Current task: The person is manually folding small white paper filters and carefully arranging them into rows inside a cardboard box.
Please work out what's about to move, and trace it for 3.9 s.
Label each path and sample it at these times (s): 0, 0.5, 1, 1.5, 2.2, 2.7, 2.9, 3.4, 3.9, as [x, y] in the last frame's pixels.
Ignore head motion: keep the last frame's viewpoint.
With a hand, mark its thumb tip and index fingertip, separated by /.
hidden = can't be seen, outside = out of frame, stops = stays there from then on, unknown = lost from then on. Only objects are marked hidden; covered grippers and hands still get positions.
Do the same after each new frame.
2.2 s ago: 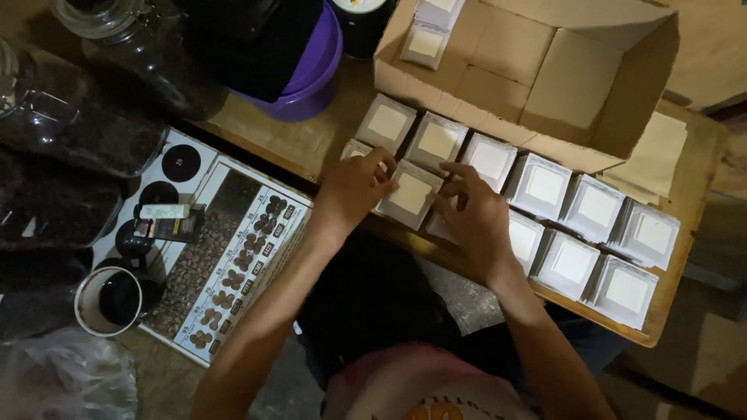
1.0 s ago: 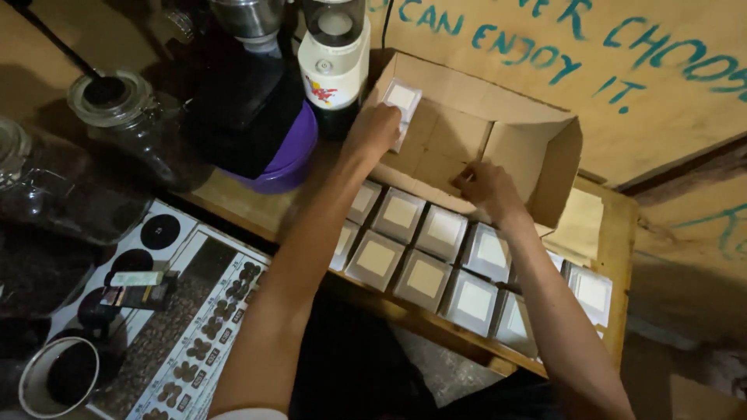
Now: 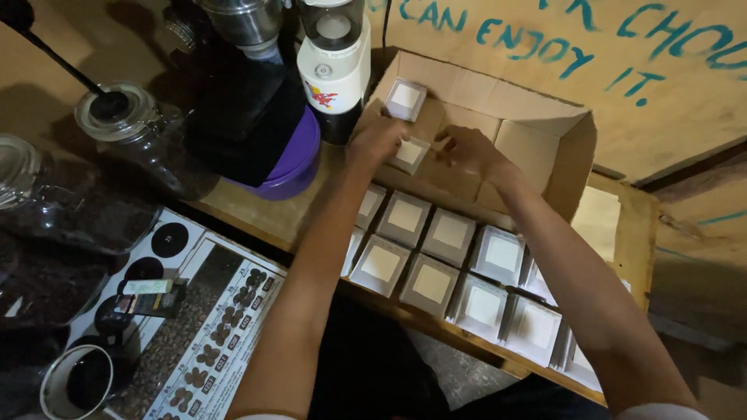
white paper drip filter: [409, 153] [406, 152] [408, 146] [405, 129] [407, 115] [407, 122] [418, 107] [414, 115] [417, 116]
left hand: [405, 140]/[399, 136] [404, 130]/[390, 120] [406, 140]/[401, 121] [399, 107]/[398, 114] [410, 102]/[397, 112] [407, 111]/[393, 116] [412, 144]/[405, 134] [423, 136]/[397, 86] [411, 108]/[402, 115]
right hand: [429, 160]/[439, 142] [411, 163]/[425, 140] [414, 134]/[416, 129] [413, 118]/[418, 123] [403, 122]/[408, 131] [411, 119]/[411, 120] [426, 103]/[432, 108] [411, 109]/[418, 110] [405, 131]/[410, 122]

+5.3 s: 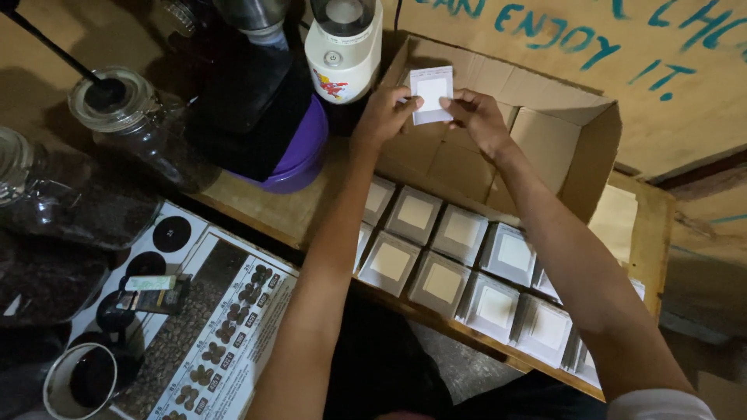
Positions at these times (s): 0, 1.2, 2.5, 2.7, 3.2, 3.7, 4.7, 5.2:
white paper drip filter: [432, 94] [429, 120] [430, 109] [430, 107] [434, 101] [429, 102] [437, 94] [428, 104]
left hand: [423, 99]/[416, 108] [436, 126]/[417, 105] [428, 120]/[415, 119] [429, 118]/[418, 113] [432, 118]/[421, 119] [419, 97]/[409, 94] [433, 120]/[419, 110] [425, 108]/[413, 111]
right hand: [437, 100]/[439, 104] [446, 93]/[448, 100] [441, 91]/[445, 106] [441, 89]/[443, 105] [447, 90]/[451, 107] [443, 100]/[448, 106] [427, 115]/[430, 111] [424, 121]/[427, 100]

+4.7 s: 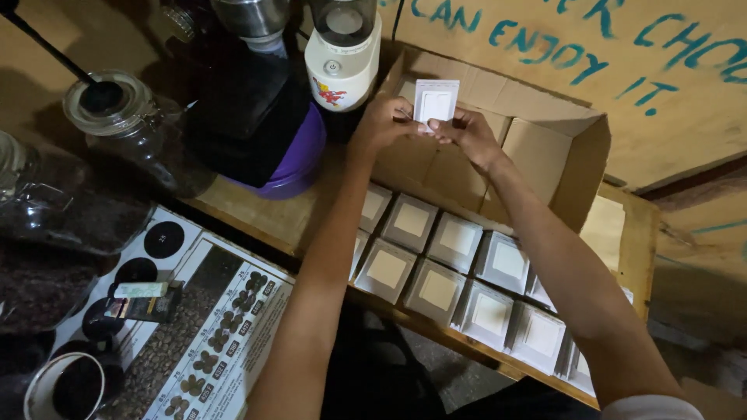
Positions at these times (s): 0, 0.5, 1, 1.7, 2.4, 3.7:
white paper drip filter: [435, 104] [426, 113] [430, 132] [458, 147] [405, 180] hidden
left hand: [431, 129]/[417, 119] [423, 117]/[411, 119] [427, 140]/[419, 133] [422, 122]/[405, 130] [382, 188]/[382, 180] [362, 183]/[361, 180]
right hand: [425, 124]/[429, 120] [423, 130]/[425, 109] [428, 113]/[429, 112] [456, 156]/[464, 150] [414, 188]/[419, 180] [440, 157]/[438, 166]

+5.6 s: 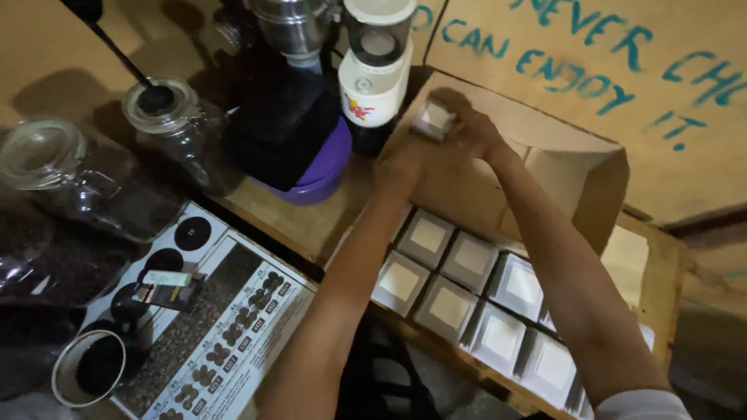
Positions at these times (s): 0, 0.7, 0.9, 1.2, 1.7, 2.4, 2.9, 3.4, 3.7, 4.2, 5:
white paper drip filter: [435, 118] [435, 118] [433, 112] [433, 114] [437, 114] [474, 130] [481, 146] [491, 164] [487, 169] [486, 169] [481, 142]
left hand: [409, 149]/[408, 148] [416, 152]/[418, 167] [418, 160]/[422, 168] [420, 151]/[420, 166] [418, 148]/[419, 163] [420, 138]/[418, 137] [458, 126]/[462, 109] [495, 145]/[489, 145] [482, 145]/[477, 149] [491, 144]/[478, 153] [482, 139]/[467, 138]
right hand: [431, 131]/[438, 103] [441, 116]/[448, 114] [436, 115]/[446, 114] [439, 120]/[448, 114] [444, 121]/[454, 126] [492, 141]/[493, 133] [501, 157]/[504, 150] [503, 149]/[505, 151] [502, 149]/[503, 155] [514, 144]/[504, 157] [495, 156]/[493, 165]

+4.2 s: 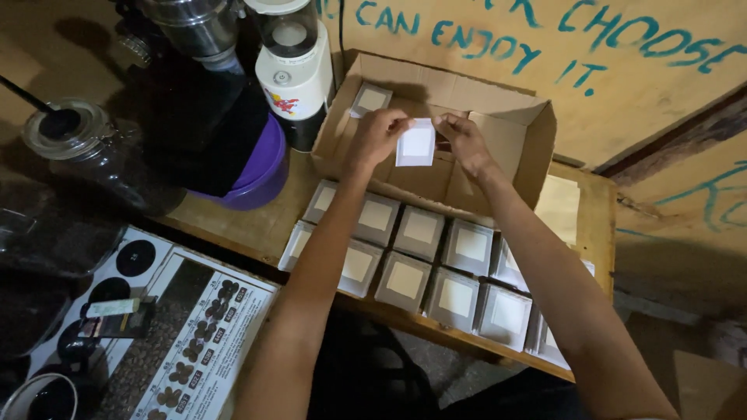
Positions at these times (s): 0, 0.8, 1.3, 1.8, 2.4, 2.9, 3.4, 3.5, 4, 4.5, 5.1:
white paper drip filter: [416, 142] [405, 118] [418, 130] [417, 132] [408, 114] [423, 139] [413, 127] [414, 123] [416, 130] [413, 117] [412, 124]
left hand: [412, 117]/[404, 128] [403, 114]/[390, 115] [414, 131]/[408, 133] [411, 128]/[404, 124] [402, 102]/[395, 105] [416, 130]/[408, 128] [404, 119]/[393, 126] [404, 120]/[393, 131] [415, 125]/[404, 144] [407, 127]/[403, 133] [407, 125]/[391, 130]
right hand: [432, 113]/[426, 127] [417, 128]/[419, 137] [422, 123]/[424, 129] [420, 124]/[424, 130] [410, 140]/[409, 149] [416, 125]/[423, 123] [418, 128]/[425, 130] [424, 121]/[427, 127] [418, 137]/[428, 132] [417, 145]/[427, 123] [430, 120]/[429, 121]

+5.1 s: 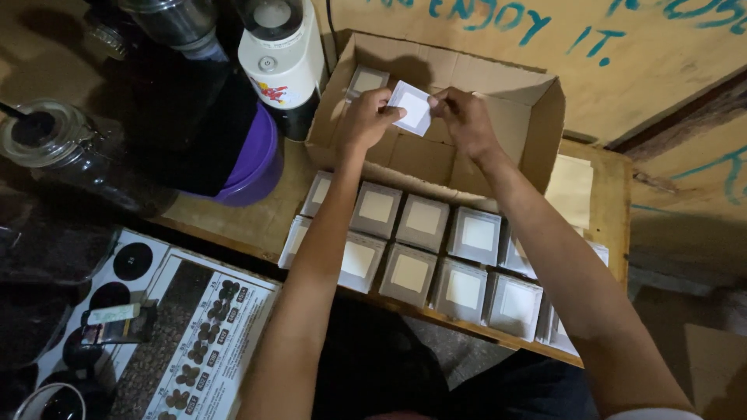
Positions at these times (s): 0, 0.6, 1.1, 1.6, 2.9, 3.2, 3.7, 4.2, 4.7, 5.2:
white paper drip filter: [411, 108] [420, 134] [422, 131] [423, 126] [407, 108] [401, 104] [422, 106] [412, 113] [411, 110] [414, 101]
left hand: [405, 111]/[389, 116] [420, 135]/[411, 127] [417, 129]/[409, 125] [415, 125]/[407, 131] [407, 102]/[383, 111] [400, 102]/[384, 107] [413, 135]/[408, 126] [408, 112]/[398, 114] [404, 109]/[392, 110] [398, 102]/[398, 97]
right hand: [431, 104]/[429, 105] [418, 113]/[419, 117] [420, 110]/[422, 115] [426, 103]/[426, 120] [408, 130]/[415, 136] [436, 116]/[422, 127] [425, 105]/[432, 110] [427, 112]/[428, 111] [415, 122]/[425, 129] [423, 114]/[430, 109]

